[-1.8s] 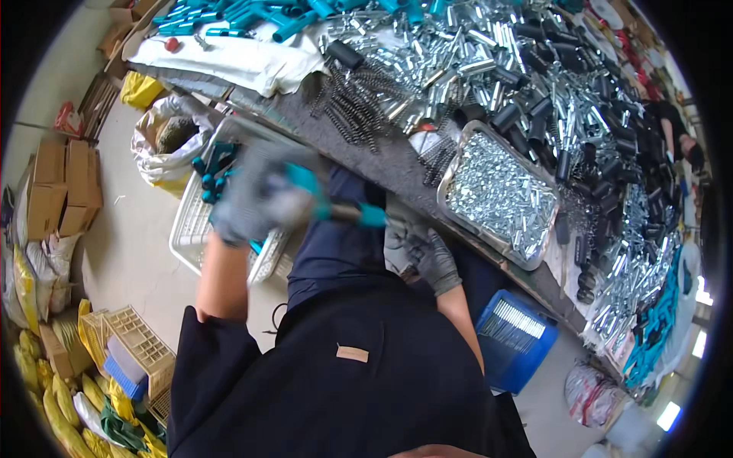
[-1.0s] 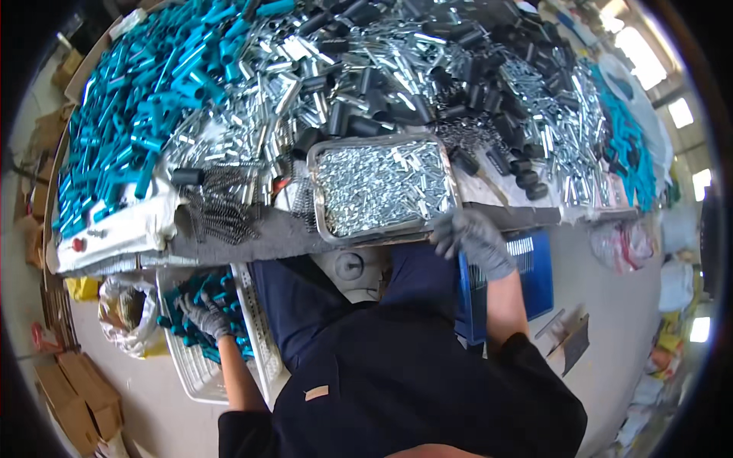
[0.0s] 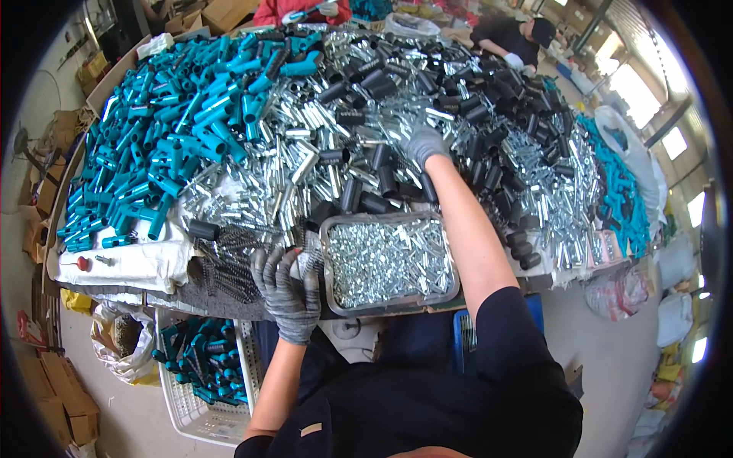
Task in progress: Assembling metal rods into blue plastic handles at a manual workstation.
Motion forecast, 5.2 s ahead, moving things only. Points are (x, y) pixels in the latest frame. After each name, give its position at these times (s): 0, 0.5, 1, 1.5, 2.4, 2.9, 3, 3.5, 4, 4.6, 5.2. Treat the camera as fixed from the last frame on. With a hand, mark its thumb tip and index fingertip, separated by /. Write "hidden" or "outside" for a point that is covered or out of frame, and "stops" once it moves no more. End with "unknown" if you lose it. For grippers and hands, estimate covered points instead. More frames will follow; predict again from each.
silver metal tube: hidden (343, 211) (371, 301) (334, 301) (306, 265) (354, 322) (356, 332) (380, 306) (360, 282) stops
thin metal rod: hidden hidden hidden hidden hidden hidden hidden hidden hidden (485, 322) (397, 287)
dark coil spring: hidden (306, 262) (355, 322) hidden hidden hidden hidden hidden hidden hidden hidden
left hand: (310, 273)/(294, 252) (320, 274)/(299, 252) (369, 313)/(364, 288) (351, 318)/(339, 280) (306, 280)/(307, 279) (347, 333)/(347, 313) (360, 348)/(359, 313) (382, 320)/(371, 303) (367, 289)/(354, 287) (378, 293)/(362, 286) (369, 306)/(364, 298)
right hand: (399, 138)/(412, 127) (360, 214)/(366, 202) (372, 309)/(385, 280) (382, 318)/(358, 313) (454, 186)/(464, 189) (388, 334)/(382, 312) (378, 347)/(373, 325) (453, 323)/(431, 334) (454, 332)/(460, 326) (489, 316)/(485, 316) (419, 270)/(397, 289)

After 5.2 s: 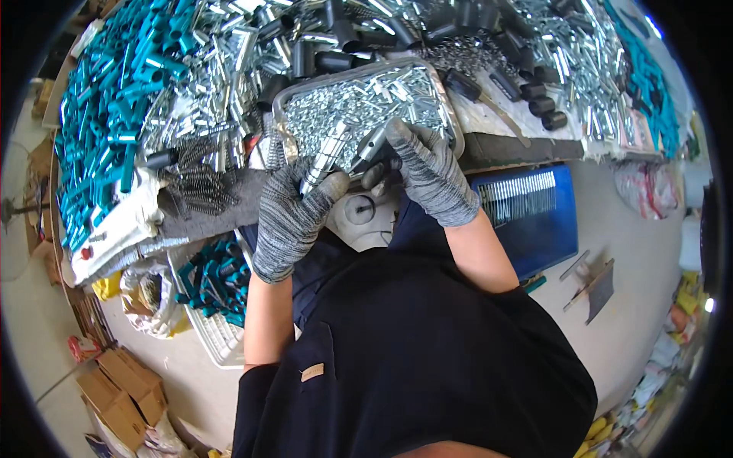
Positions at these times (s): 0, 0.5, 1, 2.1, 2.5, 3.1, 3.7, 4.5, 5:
silver metal tube: (325, 157) (313, 170) (318, 185) (320, 175) (305, 172) (278, 165) (280, 161) hidden hidden
thin metal rod: (369, 149) (356, 162) (359, 147) (343, 152) (327, 149) (290, 139) hidden hidden hidden
teal slotted plastic housing: hidden hidden hidden hidden hidden hidden (221, 65) (376, 183) (322, 153)
left hand: (338, 180)/(335, 171) (328, 189)/(322, 180) (314, 201)/(305, 183) (307, 196)/(310, 192) (298, 193)/(294, 180) (273, 178)/(277, 179) (271, 177)/(276, 180) (347, 179)/(339, 197) (324, 179)/(317, 160)
right hand: (394, 121)/(373, 152) (391, 124)/(379, 132) (391, 114)/(376, 119) (346, 147)/(330, 144) (338, 132)/(322, 135) (205, 90)/(213, 51) (234, 73)/(242, 46) (401, 154)/(390, 168) (370, 106)/(376, 94)

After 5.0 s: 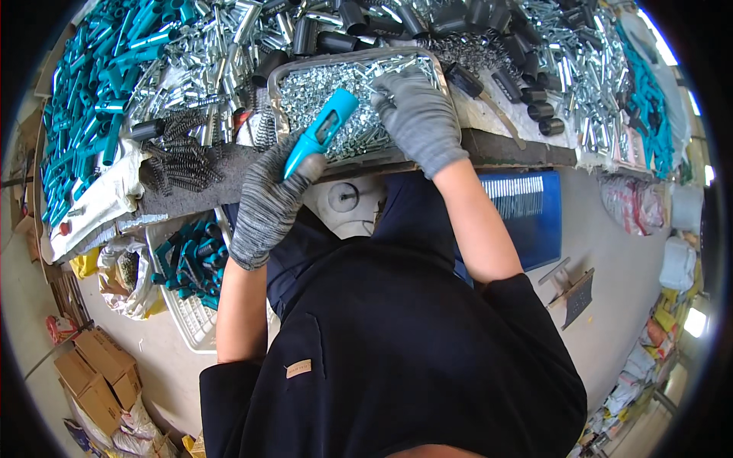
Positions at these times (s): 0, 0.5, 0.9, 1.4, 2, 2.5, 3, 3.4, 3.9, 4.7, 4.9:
silver metal tube: hidden hidden hidden hidden hidden hidden hidden hidden (396, 139) (404, 195) (394, 203)
teal slotted plastic housing: (320, 133) (318, 126) (330, 115) (338, 113) (345, 121) (346, 114) (350, 103) (382, 89) (441, 90) (376, 115) (372, 118)
small metal pin: hidden hidden hidden hidden (380, 114) (355, 113) hidden hidden hidden hidden hidden
left hand: (320, 159)/(313, 140) (317, 155)/(308, 133) (336, 145)/(306, 114) (339, 140)/(328, 122) (345, 148)/(333, 127) (349, 140)/(335, 115) (348, 131)/(329, 103) (378, 123)/(366, 91) (337, 119)/(336, 107) (365, 126)/(354, 121) (364, 120)/(353, 126)
right hand: (375, 91)/(381, 80) (351, 124)/(350, 117) (341, 125)/(343, 119) (386, 100)/(386, 89) (386, 106)/(375, 89) (368, 117)/(371, 110) (368, 100)/(389, 93) (386, 97)/(362, 87) (461, 89)/(434, 83) (393, 109)/(367, 117) (390, 111)/(358, 116)

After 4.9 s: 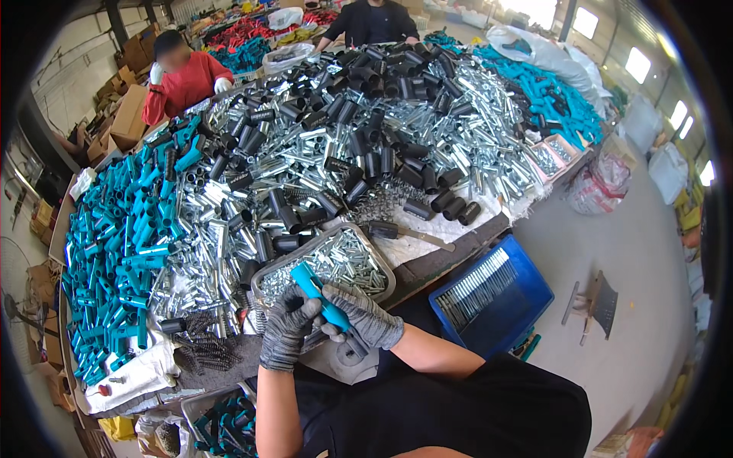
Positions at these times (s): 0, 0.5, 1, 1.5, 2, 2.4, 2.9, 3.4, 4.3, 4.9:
silver metal tube: (356, 345) (363, 332) (364, 331) (366, 331) (365, 333) (370, 336) (365, 349) (358, 329) (423, 275) (427, 275)
teal slotted plastic housing: (320, 297) (329, 286) (328, 284) (331, 284) (333, 283) (331, 288) (328, 293) (346, 267) (403, 231) (410, 226)
left hand: (315, 300)/(313, 305) (303, 304)/(298, 296) (305, 283)/(301, 276) (300, 294)/(294, 292) (302, 285)/(298, 288) (323, 298)/(321, 301) (322, 300)/(317, 296) (358, 309)/(329, 274) (252, 312)/(227, 305) (253, 313)/(231, 303)
right hand: (326, 288)/(312, 297) (334, 281)/(327, 287) (339, 274)/(325, 290) (342, 275)/(327, 288) (342, 273)/(324, 287) (343, 276)/(313, 288) (343, 282)/(314, 300) (353, 268)/(338, 265) (413, 227)/(395, 235) (421, 221)/(395, 228)

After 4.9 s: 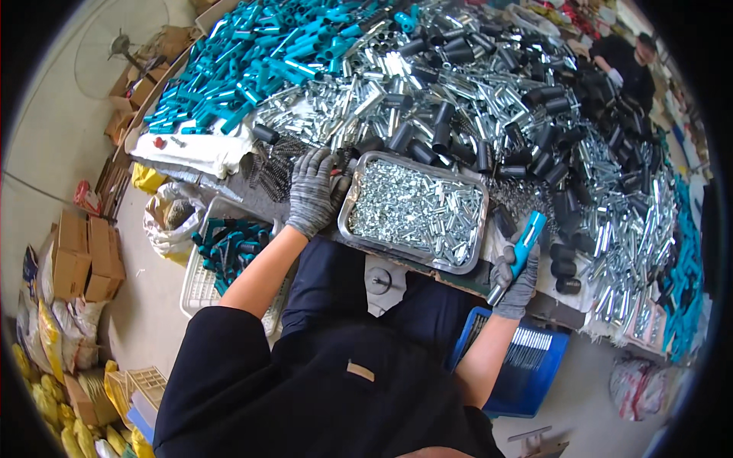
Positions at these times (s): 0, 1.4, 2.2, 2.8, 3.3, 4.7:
silver metal tube: (497, 292) (498, 273) (494, 283) (439, 307) (361, 334) hidden
teal slotted plastic housing: (526, 243) (524, 227) (521, 235) (448, 285) (364, 285) (392, 255)
black plastic sleeve: (265, 133) hidden hidden (327, 208) (334, 228) (382, 238)
left hand: (344, 178)/(334, 155) (350, 176)/(345, 161) (288, 119)/(278, 96) (318, 177)/(356, 198) (324, 207)/(354, 228) (335, 170)/(327, 161)
right hand: (536, 249)/(514, 231) (536, 234)/(515, 224) (530, 233)/(510, 230) (464, 301)/(429, 282) (367, 291)/(356, 293) (388, 247)/(394, 259)

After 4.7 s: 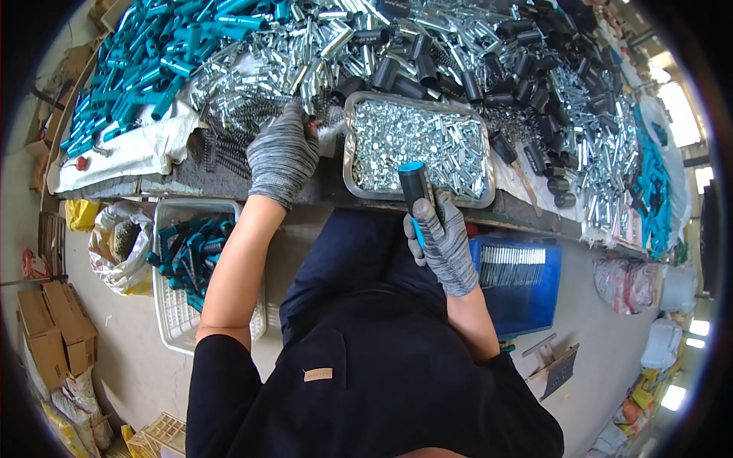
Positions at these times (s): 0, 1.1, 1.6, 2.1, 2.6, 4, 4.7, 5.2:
silver metal tube: hidden hidden hidden hidden hidden (457, 331) (444, 327) (429, 322)
teal slotted plastic housing: (418, 206) (448, 189) (444, 189) (435, 188) (441, 226) (425, 292) (440, 246) (445, 249)
black plastic sleeve: (416, 189) (445, 178) (444, 182) (433, 178) (437, 213) (417, 268) (435, 223) (446, 239)
teal and black grip handle: hidden hidden outside (426, 43) (448, 115) (381, 184) (413, 157) (502, 136)
left hand: (311, 126)/(297, 118) (448, 88)/(433, 89) outside (428, 43)/outside (464, 131)/(447, 66) (412, 96)/(435, 114) (452, 135)/(461, 125) (518, 173)/(522, 132)
right hand: (419, 197)/(415, 210) (445, 186)/(439, 178) (447, 186)/(436, 180) (435, 190)/(432, 178) (427, 236)/(441, 203) (437, 283)/(392, 268) (452, 241)/(420, 234) (429, 278)/(402, 259)

